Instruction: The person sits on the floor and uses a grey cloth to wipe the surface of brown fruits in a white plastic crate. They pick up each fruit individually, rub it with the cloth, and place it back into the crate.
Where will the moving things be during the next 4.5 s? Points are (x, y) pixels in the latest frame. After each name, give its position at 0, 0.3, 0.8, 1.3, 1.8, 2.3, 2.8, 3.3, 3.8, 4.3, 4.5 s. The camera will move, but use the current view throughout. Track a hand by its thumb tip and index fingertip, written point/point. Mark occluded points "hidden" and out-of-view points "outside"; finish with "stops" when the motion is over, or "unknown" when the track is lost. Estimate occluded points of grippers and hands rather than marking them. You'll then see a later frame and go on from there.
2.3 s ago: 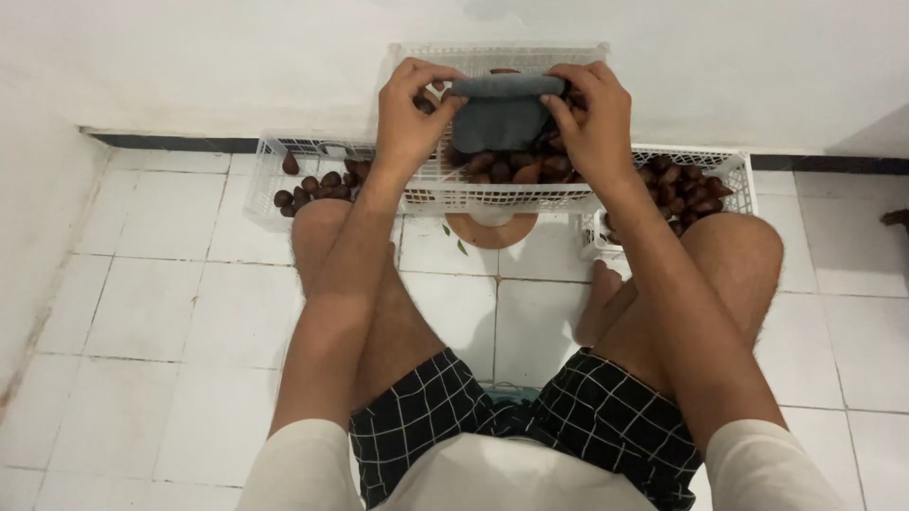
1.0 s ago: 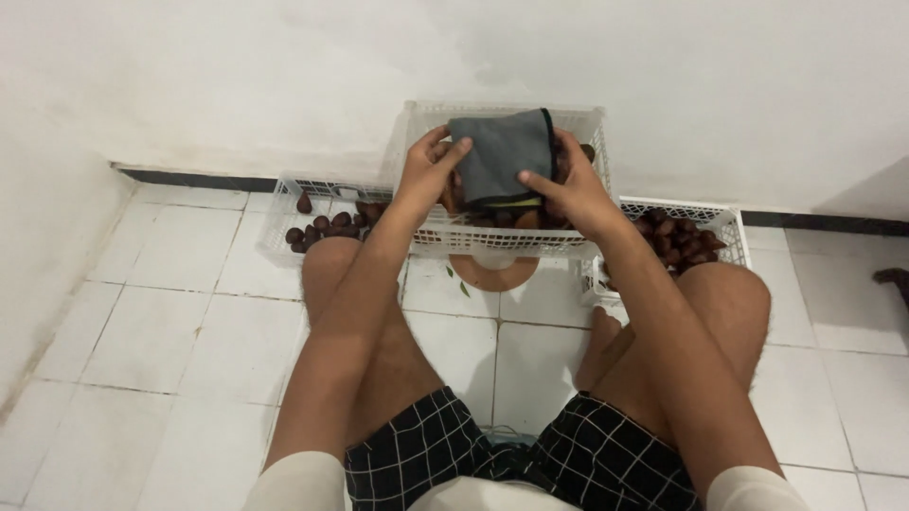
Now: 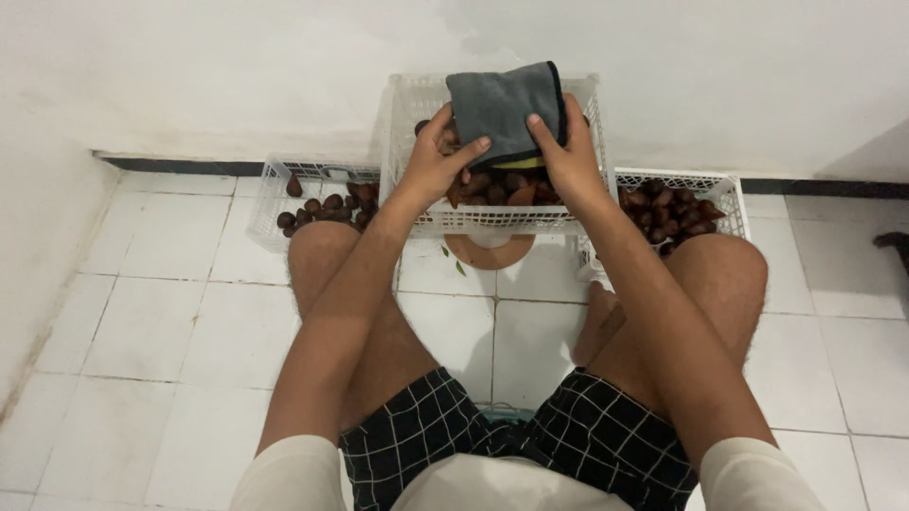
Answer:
grey cloth: (504, 112) (513, 117) (502, 111) (490, 116) (502, 106) (495, 123) (485, 147) (479, 152) (495, 148) (539, 99) (525, 101)
pointed brown salak fruit: (454, 185) (452, 184) (443, 179) (432, 168) (435, 172) (432, 174) (432, 177) (436, 187) (447, 207) (480, 128) (489, 118)
left hand: (488, 139)/(475, 95) (485, 136)/(482, 99) (461, 122)/(452, 78) (443, 102)/(450, 114) (458, 123)/(457, 88) (454, 119)/(460, 97) (457, 122)/(463, 103) (462, 126)/(476, 122) (480, 149)/(491, 146) (477, 121)/(483, 92) (502, 122)/(502, 86)
right hand: (534, 112)/(535, 99) (527, 116)/(524, 104) (526, 126)/(535, 83) (579, 71)/(539, 109) (526, 103)/(540, 69) (518, 120)/(509, 92) (504, 159)/(492, 143) (494, 160)/(493, 136) (492, 145)/(478, 113) (548, 90)/(530, 62) (505, 73)/(507, 74)

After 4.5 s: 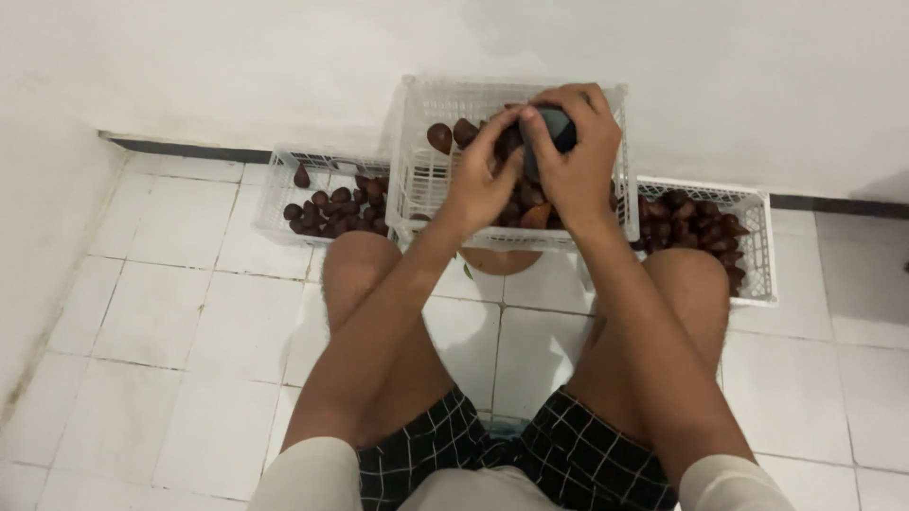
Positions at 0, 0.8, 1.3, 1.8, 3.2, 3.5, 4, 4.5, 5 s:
grey cloth: (548, 135) (528, 122) (475, 165) (517, 167) (522, 189) (558, 174) (567, 174) (569, 174) (456, 146)
pointed brown salak fruit: (507, 141) (441, 127) (461, 129) (491, 161) (478, 143) (530, 142) (537, 162) (524, 189) (439, 148)
left hand: (521, 146)/(523, 107) (423, 90)/(430, 99) (444, 88)/(472, 109) (470, 124)/(502, 128) (444, 122)/(464, 109) (527, 150)/(537, 129) (537, 152)/(558, 152) (527, 207)/(531, 172) (421, 109)/(443, 127)
right hand: (529, 105)/(531, 103) (523, 89)/(519, 99) (454, 152)/(457, 143) (507, 151)/(508, 150) (507, 172)/(517, 171) (545, 154)/(549, 154) (551, 155)/(558, 152) (554, 161)/(563, 156) (440, 125)/(455, 114)

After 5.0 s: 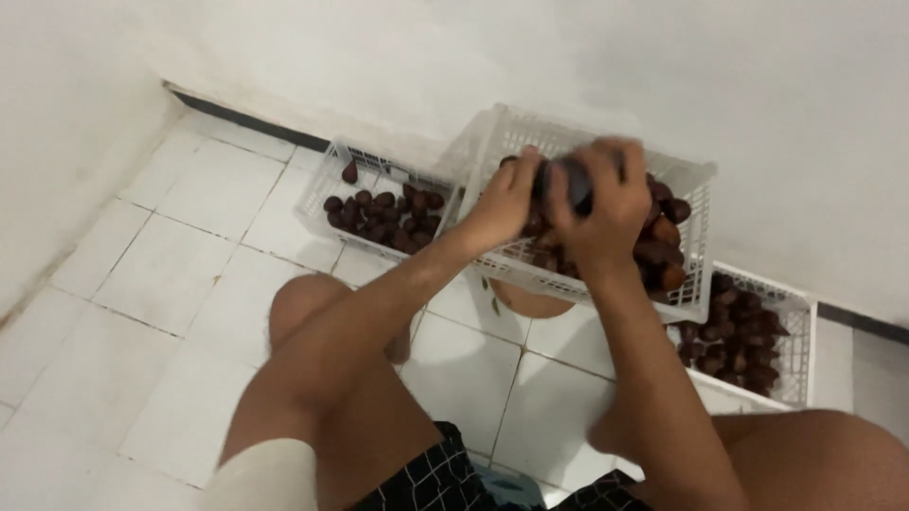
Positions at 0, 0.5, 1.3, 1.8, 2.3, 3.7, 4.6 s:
grey cloth: (565, 186) (580, 233) (639, 255) (649, 252) (621, 254) (587, 249) (592, 251)
pointed brown salak fruit: (537, 182) (507, 178) (587, 240) (595, 239) (567, 237) (419, 236) (406, 229)
left hand: (538, 140)/(540, 161) (512, 178)/(513, 180) (588, 256)/(617, 222) (584, 246)/(609, 225) (561, 200)/(579, 213) (426, 256)/(416, 243) (414, 248)/(405, 229)
right hand: (556, 162)/(574, 153) (580, 206)/(580, 206) (637, 227)/(646, 223) (653, 220)/(649, 217) (589, 244)/(605, 226) (587, 225)/(594, 228) (597, 230)/(599, 230)

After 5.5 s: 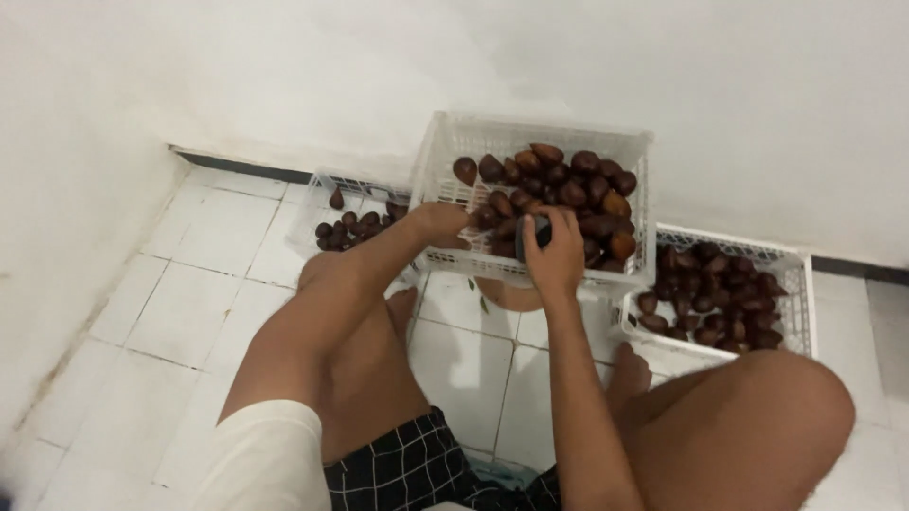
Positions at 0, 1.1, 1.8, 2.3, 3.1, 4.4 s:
grey cloth: (534, 233) (595, 230) (596, 229) (596, 230) (597, 229) (523, 218)
left hand: (467, 247)/(467, 231) (482, 226)/(494, 205) (474, 224)/(488, 212) (474, 221)/(488, 213) (475, 222)/(489, 214) (498, 233)/(483, 189)
right hand: (529, 215)/(535, 210) (589, 218)/(612, 213) (587, 216)/(611, 212) (588, 215)/(615, 212) (589, 216)/(614, 214) (540, 194)/(524, 182)

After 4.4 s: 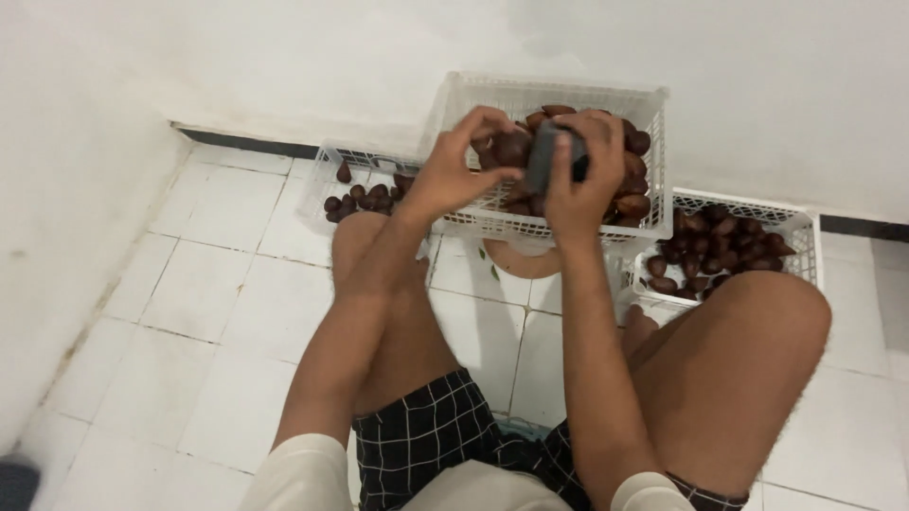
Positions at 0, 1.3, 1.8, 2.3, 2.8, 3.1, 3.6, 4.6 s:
grey cloth: (554, 158) (530, 180) (514, 188) (543, 180) (524, 193) (545, 195) (511, 199) (547, 202)
plump brown salak fruit: (510, 148) (487, 160) (478, 159) (492, 170) (497, 202) (489, 197) (464, 188) (522, 184)
left hand: (526, 177)/(513, 130) (500, 181)/(488, 145) (462, 135)/(497, 133) (507, 164)/(513, 159) (516, 175)/(524, 168) (493, 157)/(514, 191) (462, 153)/(484, 177) (533, 148)/(552, 156)
right hand: (573, 131)/(556, 121) (535, 142)/(520, 140) (503, 166)/(506, 153) (540, 143)/(532, 137) (525, 160)/(522, 156) (538, 171)/(544, 165) (490, 184)/(496, 164) (541, 182)/(542, 172)

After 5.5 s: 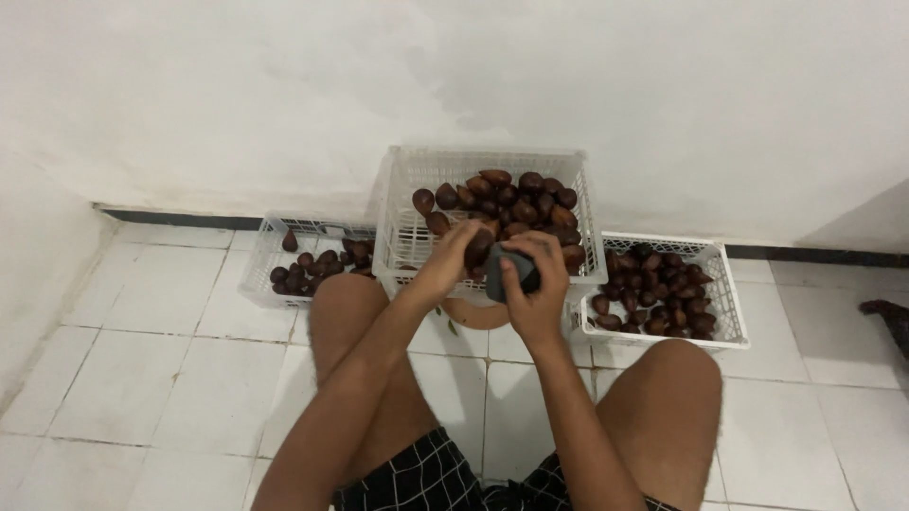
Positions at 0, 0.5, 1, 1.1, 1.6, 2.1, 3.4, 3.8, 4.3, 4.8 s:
grey cloth: (510, 273) (521, 272) (528, 263) (525, 259) (519, 246) (528, 259) (534, 259) (517, 264) (525, 265) (536, 263)
plump brown salak fruit: (480, 248) (488, 248) (501, 247) (500, 245) (489, 233) (499, 228) (492, 246) (482, 260) (484, 246) (491, 246)
left hand: (475, 214)/(486, 220) (509, 229)/(511, 232) (507, 223)/(524, 217) (508, 214)/(525, 207) (481, 215)/(506, 210) (505, 222)/(503, 211) (491, 267)/(495, 224) (474, 237)/(502, 234) (487, 245)/(493, 218) (490, 266)/(486, 222)
right hand: (507, 251)/(504, 244) (525, 247)/(518, 241) (529, 240)/(524, 234) (526, 239)/(523, 231) (521, 224)/(517, 219) (529, 236)/(524, 229) (539, 232)/(529, 228) (513, 244)/(510, 237) (534, 242)/(527, 234) (549, 234)/(536, 228)

